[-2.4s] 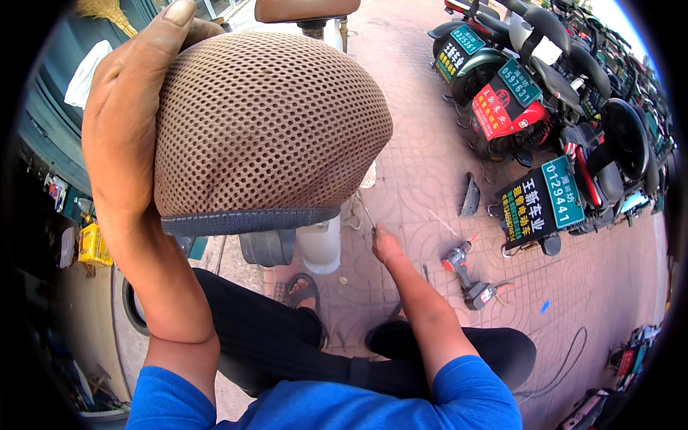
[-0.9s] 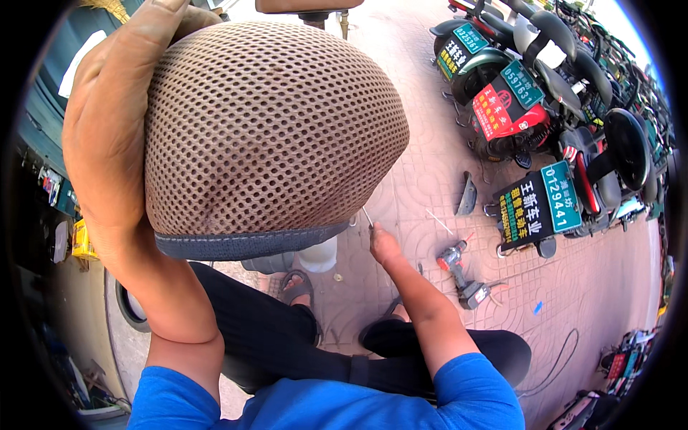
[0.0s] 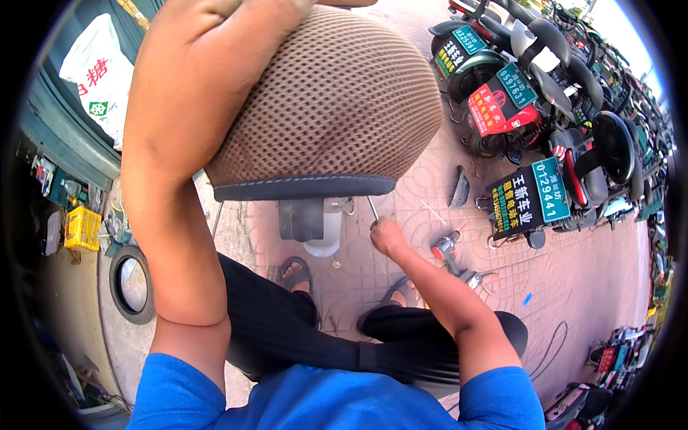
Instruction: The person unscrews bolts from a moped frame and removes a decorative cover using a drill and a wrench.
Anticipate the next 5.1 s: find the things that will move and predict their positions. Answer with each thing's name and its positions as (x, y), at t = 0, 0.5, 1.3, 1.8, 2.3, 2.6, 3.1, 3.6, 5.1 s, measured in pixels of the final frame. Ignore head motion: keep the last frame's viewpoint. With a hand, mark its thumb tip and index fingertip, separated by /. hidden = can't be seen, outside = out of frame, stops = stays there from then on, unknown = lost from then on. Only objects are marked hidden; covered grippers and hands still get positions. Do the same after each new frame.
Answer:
silver combination wrench: (374, 211) (369, 208) (370, 220) (378, 204) (373, 214) (368, 207) (373, 222) (372, 218) (371, 268)
left hand: outside/(317, 17) (246, 36)/outside (377, 24)/(328, 21) (354, 41)/(303, 16) (345, 14)/(304, 10) (344, 9)/(305, 4) (336, 28)/(309, 21) (348, 43)/(295, 27) (344, 234)/(351, 182)
right hand: (373, 233)/(375, 233) (373, 220)/(373, 218) (369, 229)/(371, 229) (381, 232)/(386, 233) (373, 227)/(375, 228) (372, 222)/(373, 222) (364, 229)/(364, 227) (375, 236)/(381, 238) (434, 37)/(382, 40)

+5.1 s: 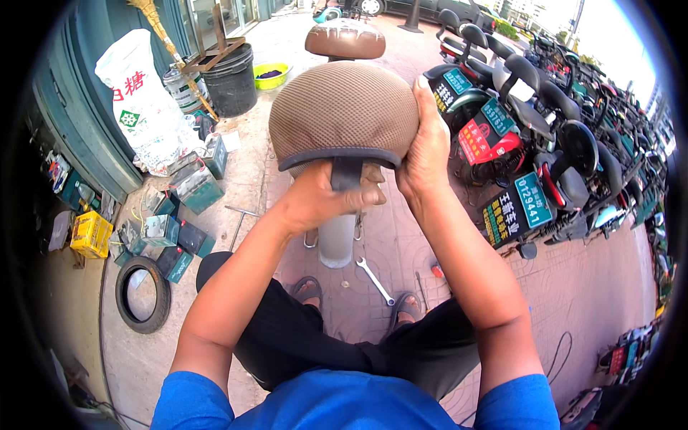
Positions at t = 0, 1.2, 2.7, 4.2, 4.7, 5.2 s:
left hand: (377, 199)/(376, 174) (498, 152)/(496, 166) (372, 204)/(368, 196) (310, 247)/(308, 244) (309, 232)/(309, 230) (226, 243)/(227, 235)
right hand: (425, 84)/(396, 86) (522, 89)/(506, 88) (544, 112)/(542, 93) (545, 126)/(549, 105) unknown

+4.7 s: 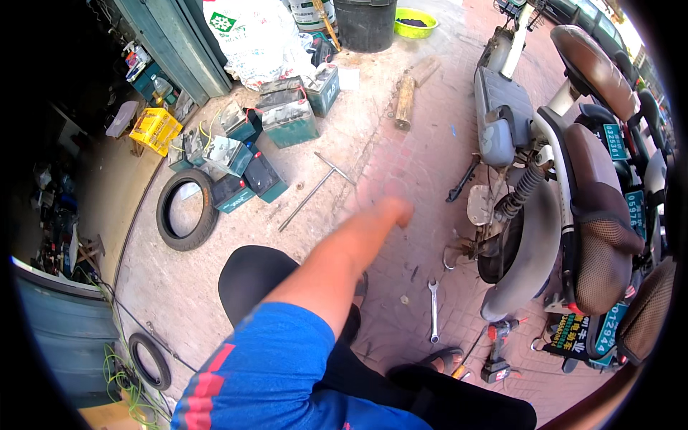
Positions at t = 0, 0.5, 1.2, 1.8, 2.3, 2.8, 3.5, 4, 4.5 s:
left hand: (391, 223)/(392, 219) (292, 193)/(297, 184) (409, 194)/(405, 189) (461, 223)/(457, 219) (467, 223)/(464, 218) stops

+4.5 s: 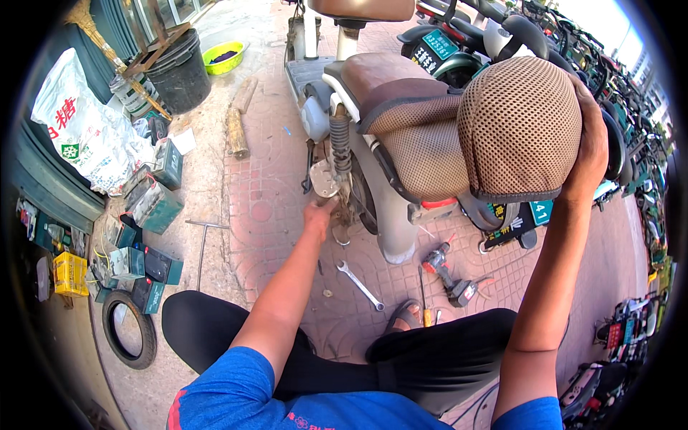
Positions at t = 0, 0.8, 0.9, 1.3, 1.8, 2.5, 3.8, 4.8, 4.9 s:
left hand: (337, 200)/(332, 197) (340, 201)/(334, 198) (339, 200)/(334, 197) (337, 200)/(333, 197) (337, 198)/(333, 196) (339, 198)/(335, 196) (345, 193)/(345, 202) (338, 198)/(336, 203) (339, 197)/(336, 202)

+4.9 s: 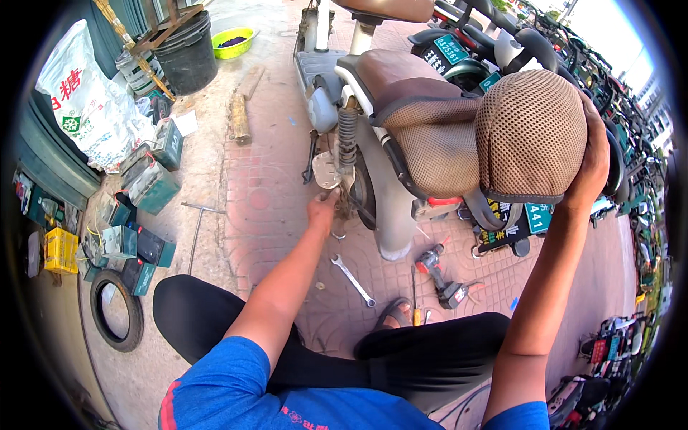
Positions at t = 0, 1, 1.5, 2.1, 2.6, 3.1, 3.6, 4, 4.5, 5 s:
silver combination wrench: (353, 281) (353, 281) (353, 281) (353, 281) (353, 281) (353, 281) (347, 272) (347, 278) (337, 231) (337, 217)
left hand: (339, 191)/(336, 195) (339, 193)/(333, 188) (337, 192)/(333, 188) (336, 193)/(333, 185) (331, 188)/(325, 187) (333, 195)/(333, 193) (334, 208)/(333, 199) (316, 215)/(311, 211) (296, 240)/(297, 233) (305, 243)/(301, 236)
right hand: (581, 119)/(578, 90) (579, 118)/(579, 89) (578, 118)/(577, 87) (593, 116)/(571, 94) (582, 106)/(552, 88) (493, 215)/(491, 220) (362, 297)/(365, 287) (356, 298)/(364, 294) (346, 254)/(349, 267) (342, 228)/(337, 235)

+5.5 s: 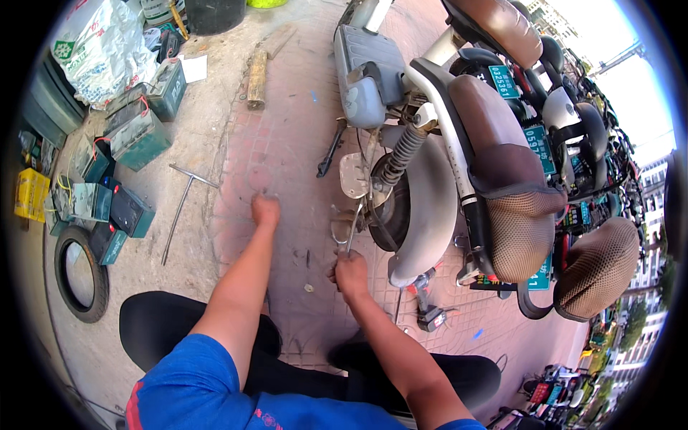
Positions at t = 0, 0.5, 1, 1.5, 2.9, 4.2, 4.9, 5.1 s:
silver combination wrench: (351, 234) (320, 243) (373, 228) (374, 231) (362, 229) (358, 232) (360, 233) (364, 230)
left hand: (273, 195)/(263, 190) (315, 161)/(307, 154) (451, 139)/(450, 115) (291, 371)/(296, 357) (285, 335)/(295, 317) (282, 331)/(287, 305) (293, 332)/(296, 308) (290, 332)/(291, 307)
right hand: (340, 252)/(335, 256) (302, 258)/(305, 263) (375, 256)/(378, 252) (373, 253)/(373, 255) (353, 259)/(358, 254) (344, 262)/(352, 261) (355, 258)/(358, 257) (363, 245)/(363, 254)

